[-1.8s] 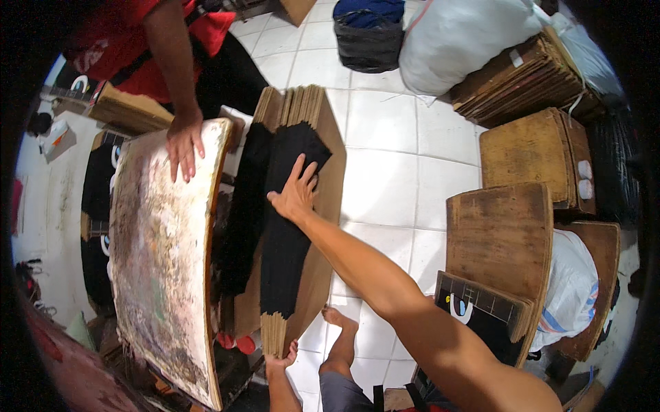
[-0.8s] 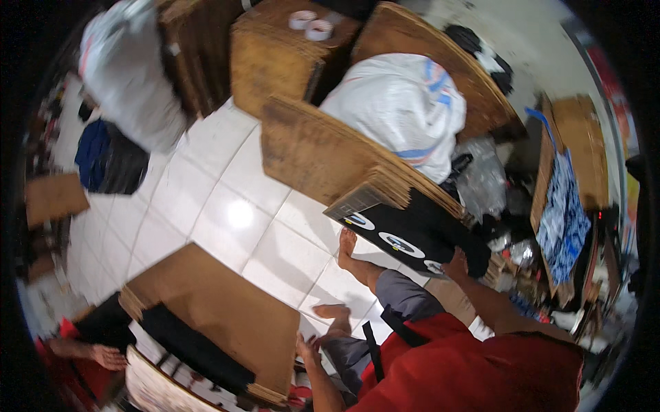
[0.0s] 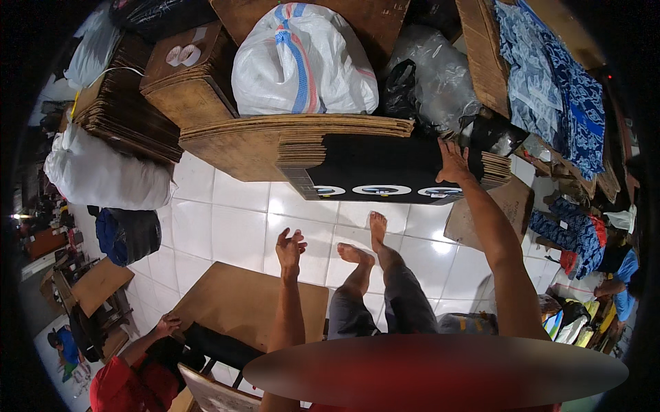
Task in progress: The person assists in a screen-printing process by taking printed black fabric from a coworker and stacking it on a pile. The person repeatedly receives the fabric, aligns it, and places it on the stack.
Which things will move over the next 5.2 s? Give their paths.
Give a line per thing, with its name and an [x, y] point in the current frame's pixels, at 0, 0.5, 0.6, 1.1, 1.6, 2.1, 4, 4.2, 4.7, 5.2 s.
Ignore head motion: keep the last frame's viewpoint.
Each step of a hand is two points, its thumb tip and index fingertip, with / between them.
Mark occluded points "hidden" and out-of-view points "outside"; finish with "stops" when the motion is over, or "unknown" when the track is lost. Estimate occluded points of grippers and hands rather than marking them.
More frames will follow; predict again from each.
stack of boards with black shirts: [387, 167] [390, 165] [389, 165] [389, 166] [389, 170] [388, 222] [237, 239] [227, 240] [185, 242] [182, 213]
left hand: [297, 233]/[288, 229] [291, 234]/[282, 234] [294, 233]/[284, 233] [300, 238]/[290, 238] [275, 192]/[267, 198] [277, 206]/[277, 222] [165, 240]/[169, 247] [155, 251]/[159, 257] [140, 280]/[145, 283] [143, 277]/[147, 277]
right hand: [441, 180]/[442, 138] [447, 180]/[447, 136] [447, 180]/[446, 136] [450, 181]/[449, 135] [444, 193]/[444, 158] [486, 221]/[489, 217] [346, 228]/[358, 229] [323, 219]/[332, 222] [210, 179]/[223, 182] [182, 127]/[188, 127]

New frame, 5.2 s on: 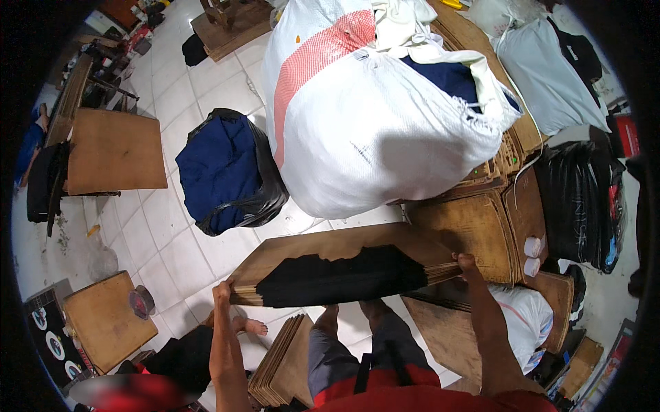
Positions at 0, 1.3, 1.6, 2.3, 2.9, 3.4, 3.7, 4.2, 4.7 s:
stack of boards with black shirts: [342, 270] [350, 220] [350, 220] hidden hidden hidden hidden hidden hidden
left hand: [228, 278]/[231, 280] [252, 348]/[261, 341] [209, 319]/[208, 316] [174, 308]/[181, 308] [164, 336]/[163, 337] [160, 369]/[165, 367] [164, 364]/[165, 363] [183, 402]/[184, 400] outside
right hand: [456, 254]/[455, 257] [382, 301]/[390, 293] [250, 239]/[258, 234] [143, 199]/[145, 198] [111, 273]/[111, 272] [122, 328]/[122, 327] [132, 371]/[132, 370] [144, 385]/[144, 382] outside

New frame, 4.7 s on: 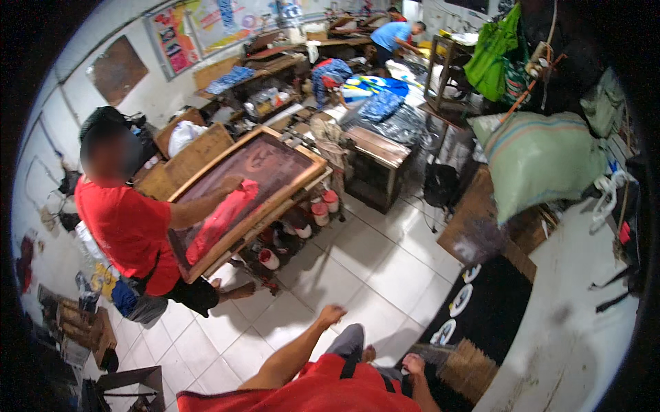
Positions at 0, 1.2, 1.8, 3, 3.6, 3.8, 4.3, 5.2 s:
board with cat-print black shirt: hidden hidden hidden hidden [244, 194] [244, 194] [236, 187] [269, 209]
left hand: [345, 311]/[343, 313] [314, 374]/[313, 380] [319, 360]/[317, 362] [300, 310]/[300, 313] [321, 347]/[319, 344] [295, 329]/[296, 331] [208, 278]/[207, 276] [203, 310]/[205, 314]
right hand: [408, 357]/[406, 358] [389, 283]/[387, 282] [387, 292]/[383, 292] [403, 329]/[406, 325] [421, 360]/[424, 361] [420, 336]/[423, 338] [333, 276]/[333, 273] [317, 255]/[318, 249]

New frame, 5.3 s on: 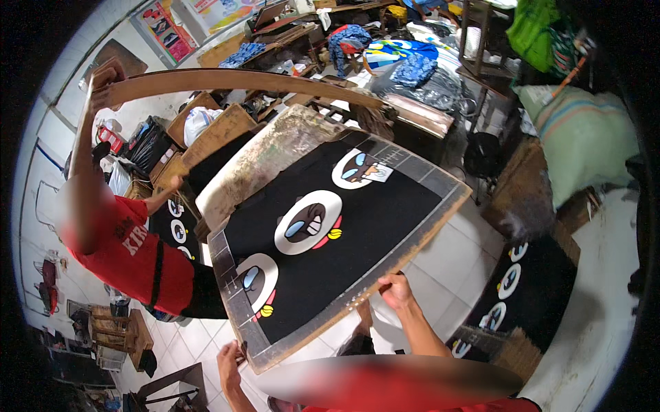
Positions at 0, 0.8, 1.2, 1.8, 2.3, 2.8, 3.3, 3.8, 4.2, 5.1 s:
board with cat-print black shirt: [311, 227] [457, 248] [492, 339] [451, 368] [468, 349] [512, 321] [524, 292] [525, 289] [524, 290] [515, 294]
left hand: [233, 339]/[237, 344] [399, 84]/[370, 90] [522, 252]/[476, 195] [456, 374]/[474, 351] [344, 339]/[347, 324] [347, 343]/[344, 342] [352, 365]/[346, 365] [357, 353]/[352, 354] [357, 351]/[353, 351] [372, 305]/[370, 307]
right hand: [380, 276]/[380, 266] [464, 384]/[476, 368] outside/[404, 407] [435, 390]/[444, 381] [462, 369]/[468, 368] [508, 343]/[511, 344] [523, 310]/[526, 311] [522, 308]/[525, 310] [522, 308]/[526, 310] [443, 383]/[448, 383]

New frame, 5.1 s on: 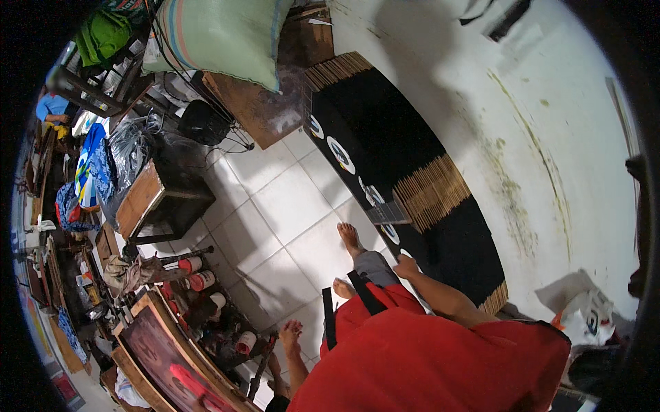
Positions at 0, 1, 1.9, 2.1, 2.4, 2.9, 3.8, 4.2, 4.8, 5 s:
left hand: [293, 321]/[295, 322] [312, 329]/[313, 326] [359, 331]/[359, 331] [359, 331]/[358, 331] [354, 330]/[354, 329] [356, 334]/[355, 335] [357, 339]/[358, 340] [359, 344]/[358, 344] [293, 348]/[297, 349] [289, 349]/[292, 348]
right hand: [396, 268]/[401, 259] [407, 277]/[409, 272] [399, 236]/[397, 236] [401, 247]/[399, 243] [406, 251]/[405, 247] [392, 258]/[393, 257] [391, 265]/[391, 263] [388, 263]/[390, 260] [345, 286]/[344, 281] [351, 282]/[349, 279]

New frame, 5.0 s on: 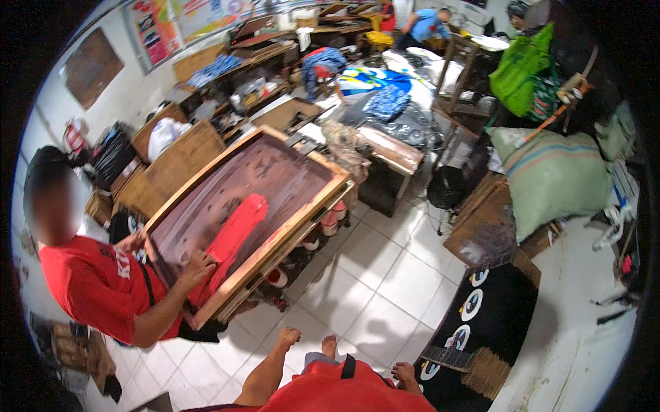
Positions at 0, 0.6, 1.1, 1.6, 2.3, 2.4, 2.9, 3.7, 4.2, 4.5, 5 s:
board with cat-print black shirt: hidden [262, 258] [237, 212] [289, 260] [400, 281] [407, 282] [415, 362] [381, 396] [398, 410] [405, 407] [408, 410]
left hand: [299, 332]/[300, 335] [215, 320]/[211, 320] [201, 312]/[201, 311] [192, 344]/[186, 341] [340, 165]/[312, 158] [363, 165]/[332, 169] [443, 383]/[411, 352] [335, 391]/[339, 376] [279, 401]/[274, 393] [293, 394]/[288, 387] [277, 400]/[272, 394]
right hand: [395, 366]/[394, 364] [348, 319]/[347, 317] [277, 238]/[275, 238] [351, 325]/[352, 322] [417, 398]/[426, 381] [408, 398]/[418, 385] outside outside outside outside outside

